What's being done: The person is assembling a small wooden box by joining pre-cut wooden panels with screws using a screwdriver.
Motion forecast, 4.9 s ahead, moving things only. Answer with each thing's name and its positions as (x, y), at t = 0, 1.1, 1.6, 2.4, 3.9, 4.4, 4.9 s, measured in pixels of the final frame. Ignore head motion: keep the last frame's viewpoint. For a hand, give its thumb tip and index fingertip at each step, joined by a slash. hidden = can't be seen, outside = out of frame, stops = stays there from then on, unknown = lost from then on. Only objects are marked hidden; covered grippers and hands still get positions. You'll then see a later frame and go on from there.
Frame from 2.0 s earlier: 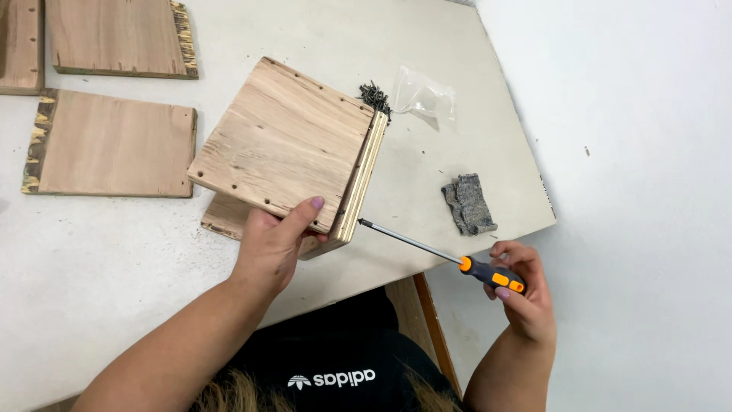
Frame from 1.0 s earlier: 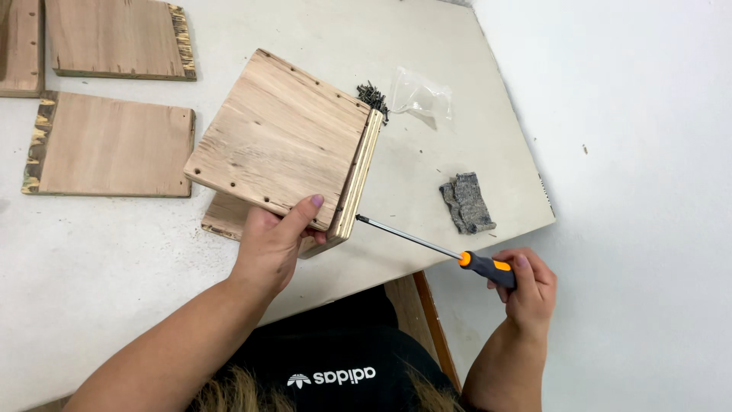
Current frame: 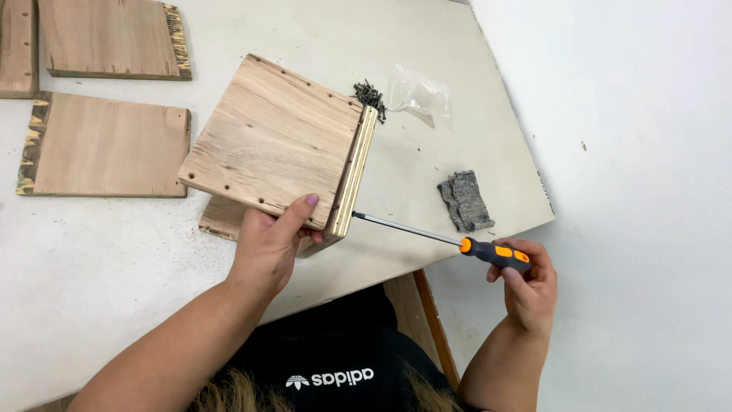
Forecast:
partly assembled wooden box: (279, 153) (279, 149) (279, 148) (283, 148) (297, 157) (293, 157) (288, 155)
orange and black screwdriver: (465, 245) (464, 246) (448, 248) (453, 246) (460, 246) (474, 244) (472, 239)
left hand: (318, 199)/(309, 195) (320, 198)/(310, 193) (320, 199)/(312, 195) (328, 204)/(295, 167) (264, 160)/(274, 125) (260, 160)/(269, 125) (252, 157)/(264, 122)
right hand: (505, 267)/(512, 247) (500, 261)/(507, 243) (485, 240)/(463, 253) (497, 241)/(470, 248) (495, 233)/(478, 256) (526, 252)/(512, 240) (512, 259)/(527, 237)

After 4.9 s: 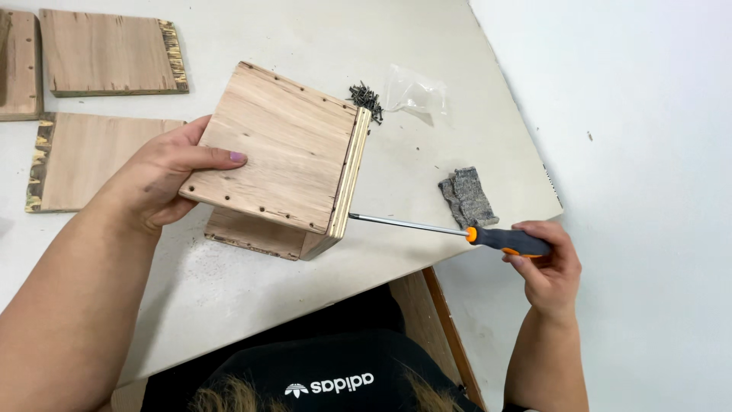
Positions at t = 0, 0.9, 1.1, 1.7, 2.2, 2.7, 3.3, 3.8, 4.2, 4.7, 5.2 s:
partly assembled wooden box: (278, 158) (275, 155) (275, 153) (274, 151) (273, 151) (274, 151) (273, 152) (272, 153) (276, 151) (265, 149) (266, 150)
orange and black screwdriver: (471, 235) (456, 239) (464, 246) (479, 167) (475, 164) (480, 163) (478, 164) (403, 158) (413, 117) stops
left hand: (242, 162)/(254, 127) (238, 155)/(249, 121) (226, 143)/(246, 125) (243, 129)/(253, 108) (241, 132)/(252, 110) (241, 131)/(250, 111) (240, 132)/(252, 113) (234, 123)/(249, 109) (239, 115)/(256, 105) (225, 114)/(241, 103) (226, 110)/(243, 99)
right hand: (512, 253)/(527, 229) (499, 229)/(478, 246) (491, 258)/(484, 247) (481, 198)/(483, 180) (473, 198)/(477, 179) (485, 193)/(485, 189) (482, 197)/(488, 180) (401, 187)/(403, 172) (367, 173)/(378, 114) (364, 119)/(368, 124) (359, 117)/(362, 115)

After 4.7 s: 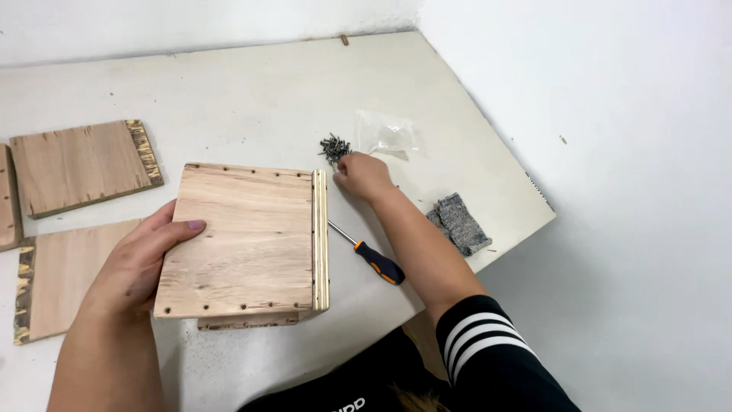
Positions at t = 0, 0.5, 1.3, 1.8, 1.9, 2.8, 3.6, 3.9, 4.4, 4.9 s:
orange and black screwdriver: (359, 246) (359, 246) (359, 246) (359, 246) (359, 246) hidden (360, 253) (392, 257) (461, 266) (452, 267)
small dark screw: hidden hidden (353, 213) (339, 232) (338, 231) (331, 229) (338, 228) stops
right hand: (340, 174)/(346, 178) (335, 174)/(337, 171) (354, 215)/(342, 229) (348, 227)/(344, 247) (346, 227)/(348, 248) (336, 226)/(352, 250) (358, 263)/(360, 249) (401, 266)/(402, 258) (471, 271)/(470, 256) (461, 274)/(461, 258)

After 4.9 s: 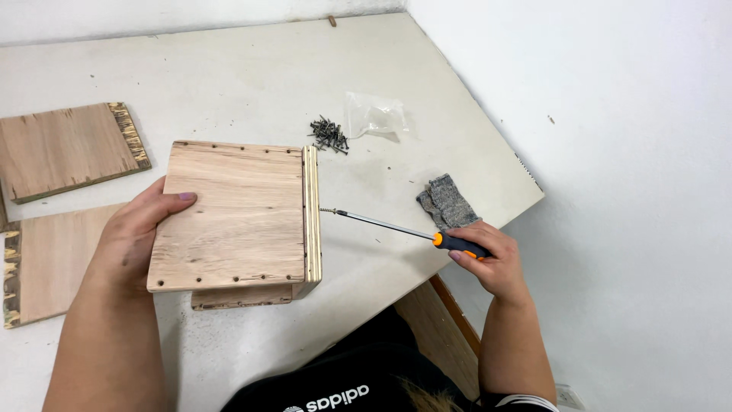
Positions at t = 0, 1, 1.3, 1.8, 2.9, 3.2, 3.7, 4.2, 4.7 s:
orange and black screwdriver: (438, 239) (424, 250) (424, 251) (419, 260) (435, 227) (437, 221) (432, 219) stops
right hand: (449, 251)/(449, 236) (437, 260)/(427, 252) (440, 256)/(423, 257) (435, 260)/(418, 273) (443, 230)/(466, 228) (459, 221)/(456, 214) (470, 211)/(465, 203) (472, 227)/(472, 209) (459, 236)/(462, 215)

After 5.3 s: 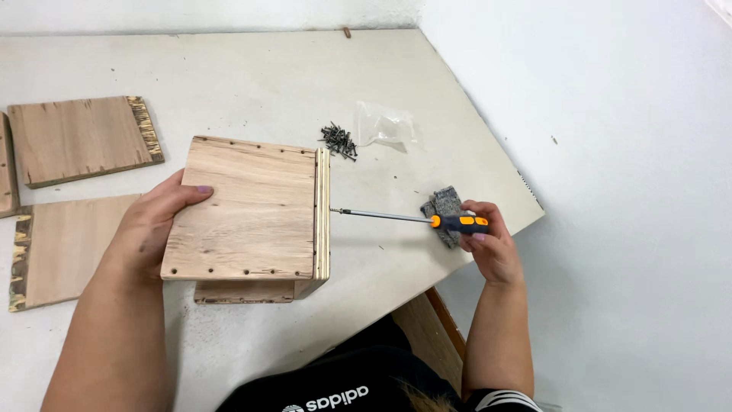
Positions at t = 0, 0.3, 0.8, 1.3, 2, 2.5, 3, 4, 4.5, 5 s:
right hand: (475, 239)/(472, 213) (482, 216)/(477, 219) (470, 241)/(476, 212) (477, 208)/(452, 217) (462, 229)/(453, 218) (467, 211)/(451, 233) (470, 204)/(452, 224) (479, 214)/(471, 198) (466, 230)/(470, 205) (470, 205)/(467, 242)

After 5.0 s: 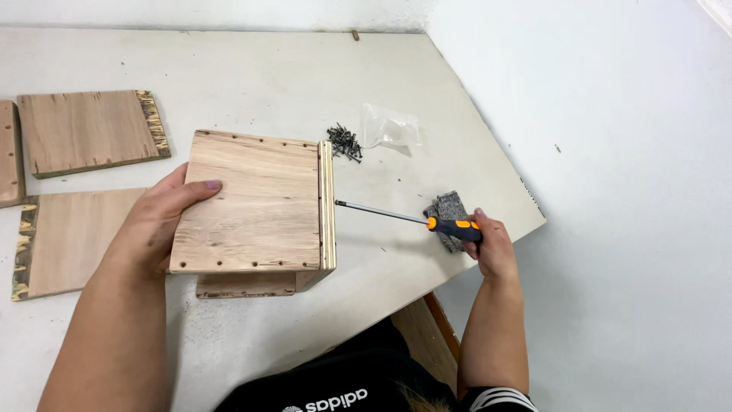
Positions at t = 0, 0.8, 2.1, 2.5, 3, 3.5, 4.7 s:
partly assembled wooden box: (254, 207) (252, 208) (254, 206) (245, 200) (243, 196) (240, 192) (237, 193)
orange and black screwdriver: (432, 223) (437, 210) (431, 218) (434, 211) (421, 220) (424, 209) (423, 210)
small dark screw: (336, 203) (334, 201) (336, 199) (329, 194) (324, 195) (319, 189) (318, 192)
left hand: (217, 185)/(227, 168) (213, 184)/(223, 166) (216, 183)/(225, 166) (220, 166)/(217, 144) (237, 170)/(228, 140) (235, 165)/(223, 133) (250, 143)/(219, 128)
right hand: (476, 209)/(471, 245) (473, 226)/(483, 205) (467, 216)/(453, 214) (459, 223)/(469, 210) (445, 219)/(435, 234) (443, 215)/(437, 209) (435, 208)/(431, 226)

